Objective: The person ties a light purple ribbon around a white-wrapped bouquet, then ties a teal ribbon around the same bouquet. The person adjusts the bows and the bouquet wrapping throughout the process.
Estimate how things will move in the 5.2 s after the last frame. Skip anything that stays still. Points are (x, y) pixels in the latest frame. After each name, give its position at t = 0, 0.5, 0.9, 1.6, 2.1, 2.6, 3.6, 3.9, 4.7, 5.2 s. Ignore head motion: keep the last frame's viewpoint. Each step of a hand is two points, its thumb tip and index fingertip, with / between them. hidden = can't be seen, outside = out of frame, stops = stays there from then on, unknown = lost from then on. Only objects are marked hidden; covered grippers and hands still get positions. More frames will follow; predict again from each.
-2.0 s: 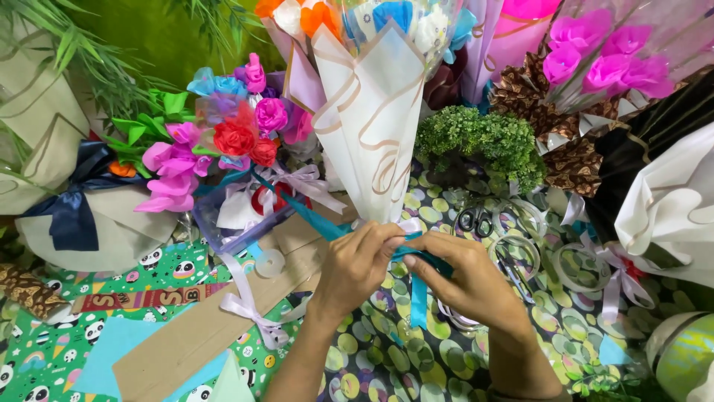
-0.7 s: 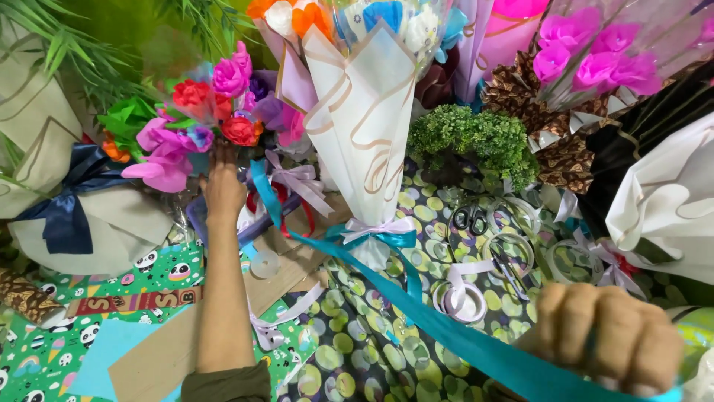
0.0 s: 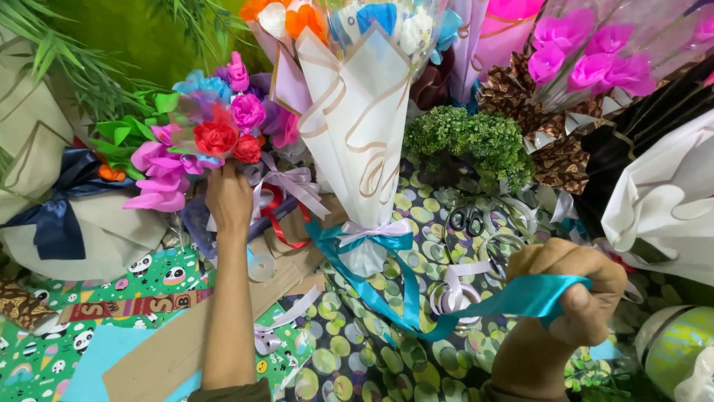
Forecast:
teal satin ribbon: (452, 320) (448, 321) (444, 306) (428, 256) (421, 257) (429, 256) (417, 260) (428, 255) (414, 238) (417, 240)
bunch of red, pink and blue paper flowers: (215, 134) (202, 98) (213, 110) (218, 120) stops
left hand: (236, 175)/(235, 166) (218, 173)/(223, 155) (246, 169)/(245, 171) (401, 250)/(409, 253) (427, 261)/(427, 255) (425, 252)/(425, 257) (399, 248)/(402, 250) (417, 256)/(425, 235) (407, 245)/(411, 234) (416, 255)/(410, 221)
right hand: (570, 289)/(546, 291) (553, 281)/(533, 283) (499, 264)/(483, 272) (464, 244)/(458, 232) (442, 246)/(432, 238) (444, 242)/(439, 237) (427, 261)/(430, 272) (445, 242)/(437, 252) (418, 246)/(418, 228) (423, 246)/(418, 244)

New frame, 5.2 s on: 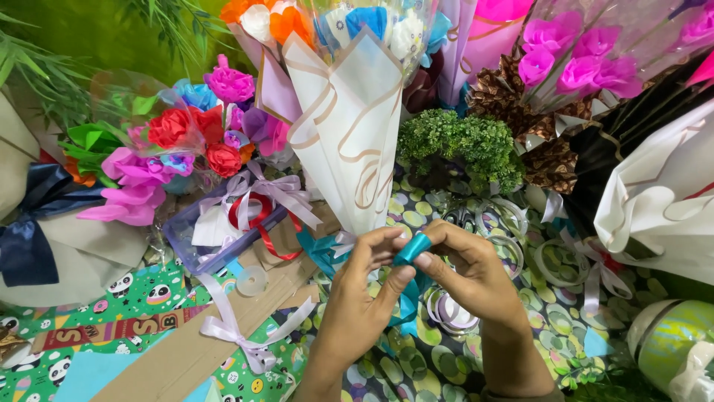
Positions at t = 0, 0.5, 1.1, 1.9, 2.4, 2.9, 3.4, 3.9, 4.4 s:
teal satin ribbon: (411, 251) (403, 257) (443, 278) (411, 263) (423, 265) (418, 263) (414, 256) (411, 269) (407, 263)
left hand: (410, 268)/(402, 231) (369, 258)/(413, 252) (394, 266)/(384, 289) (404, 261)/(410, 277) (411, 262)/(425, 253) (403, 263)/(419, 244) (403, 261)/(407, 236) (390, 251)/(383, 213) (389, 247)/(385, 220)
right hand: (417, 257)/(411, 256) (424, 260)/(413, 247) (528, 240)/(516, 261) (413, 246)/(409, 250) (424, 230)/(416, 249) (408, 249)/(400, 243) (425, 245)/(397, 235) (417, 258)/(406, 257) (404, 262)/(407, 251)

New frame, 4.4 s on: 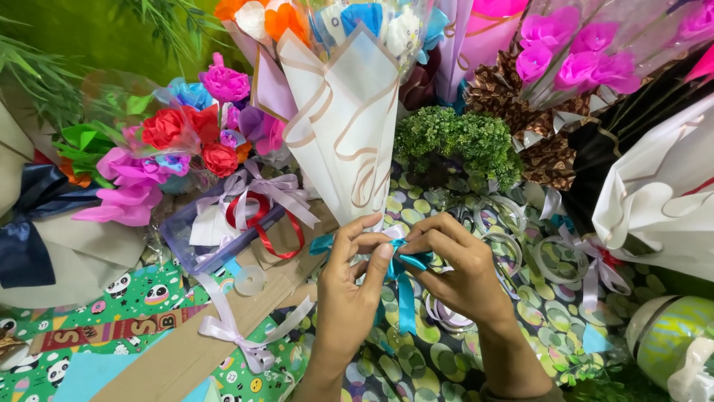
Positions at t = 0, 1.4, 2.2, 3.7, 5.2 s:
teal satin ribbon: (404, 261) (405, 252) (405, 232) (410, 235) (382, 238)
left hand: (385, 246)/(381, 218) (409, 257)/(397, 229) (387, 245)/(394, 230) (377, 243)/(372, 230) (390, 238)/(402, 232)
right hand: (400, 260)/(404, 250) (404, 257)/(403, 247) (425, 227)/(435, 207) (406, 247)/(403, 231) (399, 243)/(398, 234)

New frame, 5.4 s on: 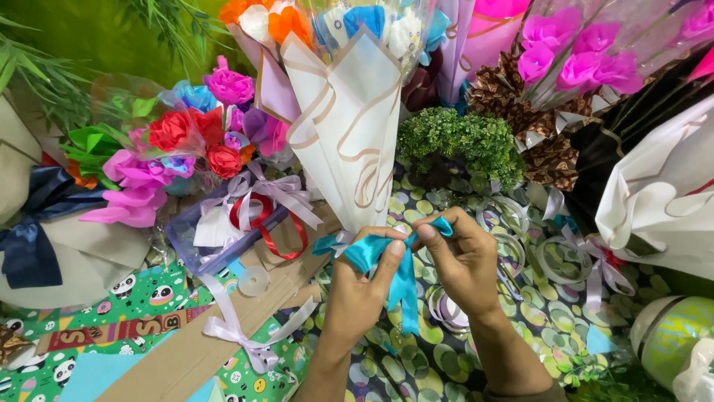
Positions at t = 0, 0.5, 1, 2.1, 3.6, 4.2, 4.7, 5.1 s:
teal satin ribbon: (385, 248) (396, 233) (399, 235) (397, 236) (405, 248) (398, 235) (396, 235) (407, 237)
left hand: (397, 245)/(404, 240) (390, 239)/(390, 218) (368, 237)/(388, 244) (390, 242)/(394, 235) (403, 248)/(403, 250) (395, 241)/(386, 226) (382, 233)/(390, 227) (395, 242)/(399, 226)
right hand: (421, 229)/(417, 230) (397, 251)/(390, 226) (405, 247)/(400, 226) (398, 247)/(404, 233) (416, 237)/(414, 229) (401, 251)/(393, 239) (403, 250)/(392, 226) (415, 227)/(402, 232)

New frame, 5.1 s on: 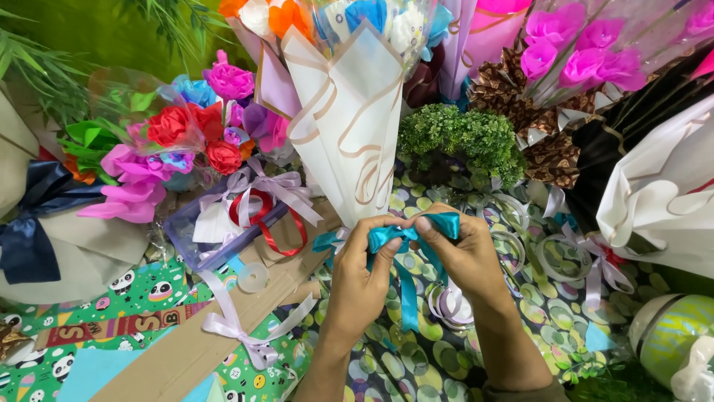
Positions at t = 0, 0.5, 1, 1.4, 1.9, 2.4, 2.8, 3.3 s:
teal satin ribbon: (408, 233) (408, 232) (411, 228) (397, 229) (402, 240) (397, 240) (376, 233) (386, 231)
left hand: (397, 238)/(401, 222) (397, 243)/(392, 220) (394, 252)/(389, 231) (394, 241)/(391, 242) (398, 239)/(400, 237) (412, 250)/(405, 230) (379, 233)/(380, 234) (397, 239)/(377, 221)
right hand: (417, 224)/(404, 229) (408, 237)/(402, 232) (421, 231)/(417, 225) (419, 229)/(402, 215) (413, 226)/(418, 229) (419, 220)/(420, 219) (404, 243)/(402, 250) (401, 246)/(399, 238)

